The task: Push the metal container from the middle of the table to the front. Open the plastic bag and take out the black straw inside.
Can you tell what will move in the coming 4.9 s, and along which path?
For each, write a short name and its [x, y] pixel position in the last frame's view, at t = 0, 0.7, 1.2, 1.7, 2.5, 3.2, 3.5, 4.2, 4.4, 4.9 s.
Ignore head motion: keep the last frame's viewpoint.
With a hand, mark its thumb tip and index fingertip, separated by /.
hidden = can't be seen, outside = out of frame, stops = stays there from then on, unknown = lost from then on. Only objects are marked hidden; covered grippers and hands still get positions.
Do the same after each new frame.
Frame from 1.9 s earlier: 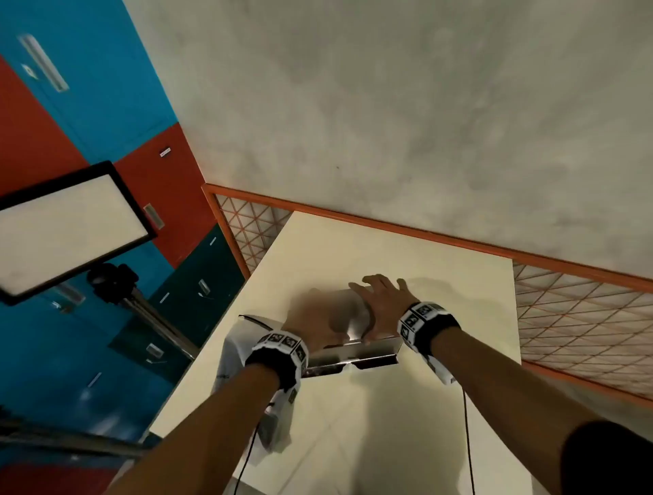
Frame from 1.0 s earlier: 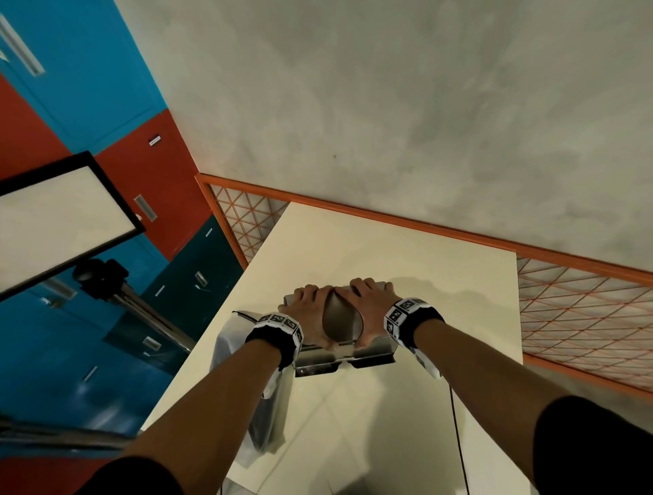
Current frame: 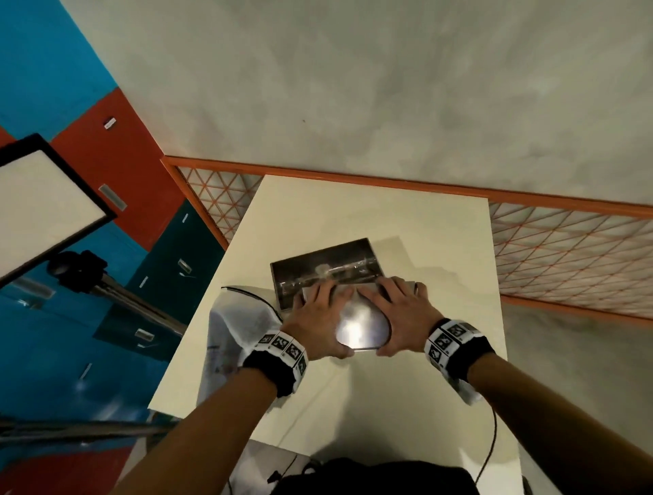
flat metal lid: [361, 318] [403, 425] [412, 435] [412, 434] [412, 435] hidden hidden hidden hidden hidden
translucent plastic zip bag: [235, 337] [235, 337] [235, 337] [235, 337] [235, 337] [265, 346] [258, 344] [258, 341] [254, 335] [278, 340]
left hand: [354, 356]/[350, 290] [385, 464]/[394, 393] [398, 474]/[404, 402] [399, 475]/[405, 403] [407, 476]/[407, 405] [224, 361]/[217, 348] [227, 356]/[200, 352] [242, 370]/[235, 354] [239, 370]/[228, 344] [242, 360]/[234, 336]
right hand: [378, 357]/[364, 291] [420, 477]/[404, 393] [429, 488]/[415, 403] [422, 485]/[417, 405] [421, 487]/[420, 407] [276, 365]/[290, 364] [245, 355]/[260, 355] [227, 361]/[254, 338] [228, 370]/[247, 337] [259, 367]/[267, 352]

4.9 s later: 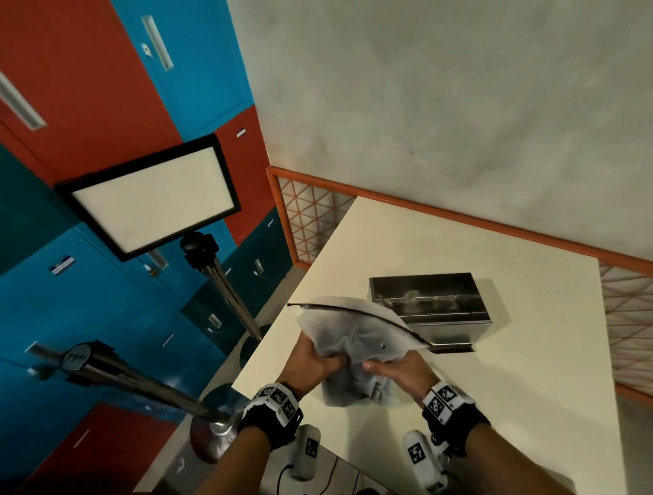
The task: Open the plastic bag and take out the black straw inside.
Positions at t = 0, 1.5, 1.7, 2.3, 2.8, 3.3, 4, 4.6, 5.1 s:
translucent plastic zip bag: [357, 349] [401, 354] [398, 354] [392, 347] [380, 354] [376, 357] [378, 350] [376, 351] [373, 353]
left hand: [348, 356]/[339, 332] [426, 290]/[427, 292] [418, 291]/[418, 293] [380, 286]/[380, 289] [377, 286]/[377, 285] [372, 289]/[370, 292] [354, 289]/[354, 289] [348, 287]/[349, 284] [335, 294]/[337, 295]
right hand: [363, 366]/[368, 355] [432, 292]/[425, 300] [427, 294]/[422, 303] [438, 290]/[441, 308] [383, 284]/[381, 287] [376, 290]/[382, 293] [392, 286]/[398, 289] [355, 284]/[356, 284] [351, 287]/[356, 290]

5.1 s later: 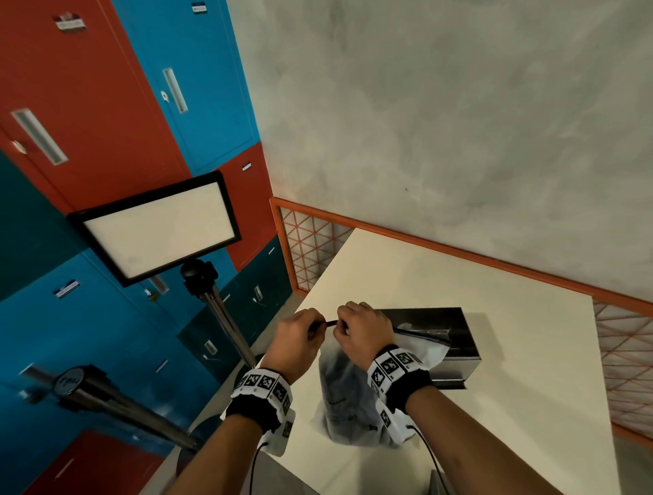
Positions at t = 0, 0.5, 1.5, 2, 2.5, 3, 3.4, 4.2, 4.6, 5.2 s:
translucent plastic zip bag: [356, 390] [356, 390] [357, 392] [358, 393] [355, 387] [353, 368] [352, 378] [353, 404] [365, 403] [362, 409]
bundle of black straws: hidden hidden hidden hidden hidden [347, 339] [352, 357] [353, 382] [363, 395] [362, 389]
left hand: [323, 328]/[324, 329] [315, 332]/[318, 330] [307, 331]/[317, 327] [316, 329]/[317, 338] [308, 324]/[312, 331] [312, 341]/[327, 312] [321, 379]/[333, 336] [334, 371]/[335, 355] [353, 363]/[358, 372] [333, 357]/[334, 367]
right hand: [338, 322]/[343, 325] [339, 324]/[344, 326] [336, 331]/[326, 321] [347, 331]/[340, 327] [390, 325]/[397, 329] [391, 356]/[385, 339] [380, 373]/[366, 342] [367, 368]/[374, 370] [384, 353]/[386, 360] [392, 366]/[397, 371]

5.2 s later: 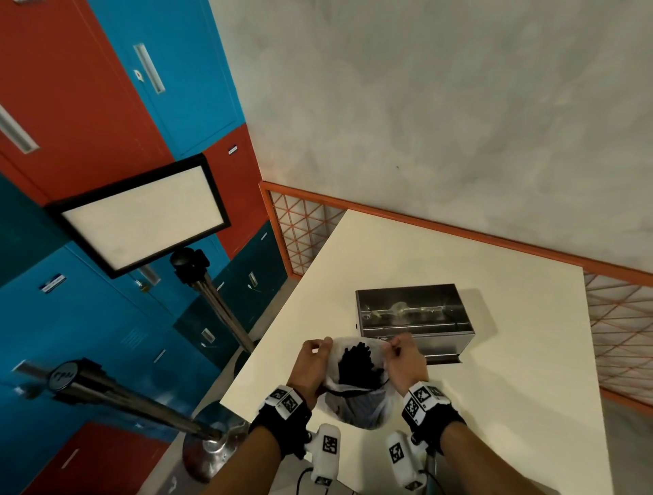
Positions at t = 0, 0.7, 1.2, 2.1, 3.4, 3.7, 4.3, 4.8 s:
translucent plastic zip bag: [359, 386] [361, 371] [359, 363] [360, 362] [364, 377] [366, 390] [367, 379] [364, 384]
bundle of black straws: [358, 366] [362, 348] [357, 344] [360, 343] [363, 384] [365, 387] [364, 358] [366, 356]
left hand: [329, 338]/[330, 347] [321, 346]/[321, 350] [351, 364]/[366, 366] [348, 377]/[353, 350] [349, 343]/[351, 363] [346, 357]/[347, 367] [337, 357]/[340, 366] [325, 388]/[334, 371]
right hand: [387, 343]/[392, 348] [396, 350]/[391, 354] [373, 342]/[376, 344] [393, 380]/[379, 357] [379, 346]/[371, 352] [381, 357]/[377, 369] [393, 356]/[389, 342] [409, 393]/[399, 364]

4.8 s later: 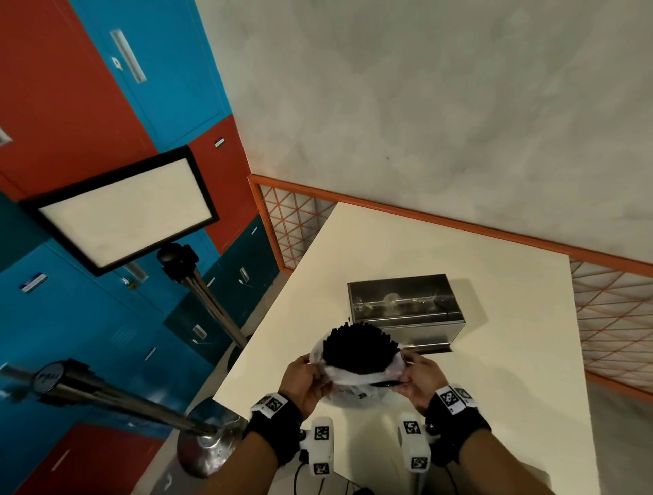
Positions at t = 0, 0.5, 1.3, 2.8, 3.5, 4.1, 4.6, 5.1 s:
translucent plastic zip bag: [358, 376] [362, 380] [353, 389] [438, 287] [436, 293] [438, 288] [433, 279] [424, 284]
bundle of black straws: [359, 348] [358, 351] [333, 349] [389, 301] [387, 299] [386, 298] [396, 302] [399, 303]
left hand: [319, 380]/[328, 364] [339, 380]/[325, 324] [334, 392]/[332, 349] [412, 322]/[401, 289] [402, 322]/[394, 291] [400, 321]/[402, 290] [408, 323]/[399, 303] [407, 320]/[399, 292]
right hand: [402, 383]/[392, 355] [379, 397]/[391, 357] [356, 373]/[356, 363] [426, 316]/[411, 293] [418, 322]/[413, 288] [421, 312]/[411, 295] [420, 282]/[413, 271] [427, 272]/[445, 272]

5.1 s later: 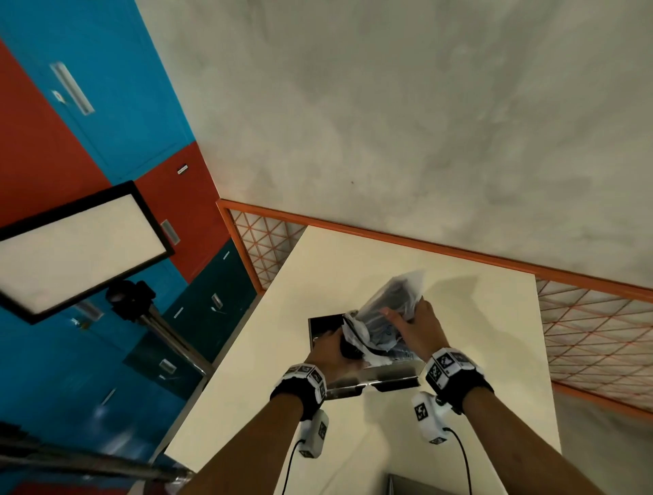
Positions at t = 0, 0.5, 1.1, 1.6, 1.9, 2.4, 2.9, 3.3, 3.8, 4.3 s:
translucent plastic zip bag: [382, 320] [379, 318] [376, 318] [357, 303] [371, 295] [362, 302] [364, 300] [373, 308] [388, 301] [399, 293]
bundle of black straws: [357, 341] [355, 339] [356, 338] [352, 331] [358, 334] [351, 337] [354, 340] [354, 340] [366, 338] [375, 334]
left hand: [366, 360]/[359, 328] [361, 356]/[354, 326] [360, 357]/[351, 316] [366, 351]/[355, 325] [366, 333]/[355, 307] [355, 348]/[346, 308] [362, 356]/[344, 308] [371, 355]/[350, 314] [371, 356]/[356, 312] [359, 344]/[364, 308]
right hand: [383, 309]/[404, 305] [384, 307]/[401, 303] [385, 311]/[395, 305] [356, 306]/[363, 288] [364, 290]/[388, 266] [371, 280]/[376, 288] [369, 277]/[378, 292] [382, 291]/[387, 291] [394, 286]/[402, 303] [406, 281]/[403, 292]

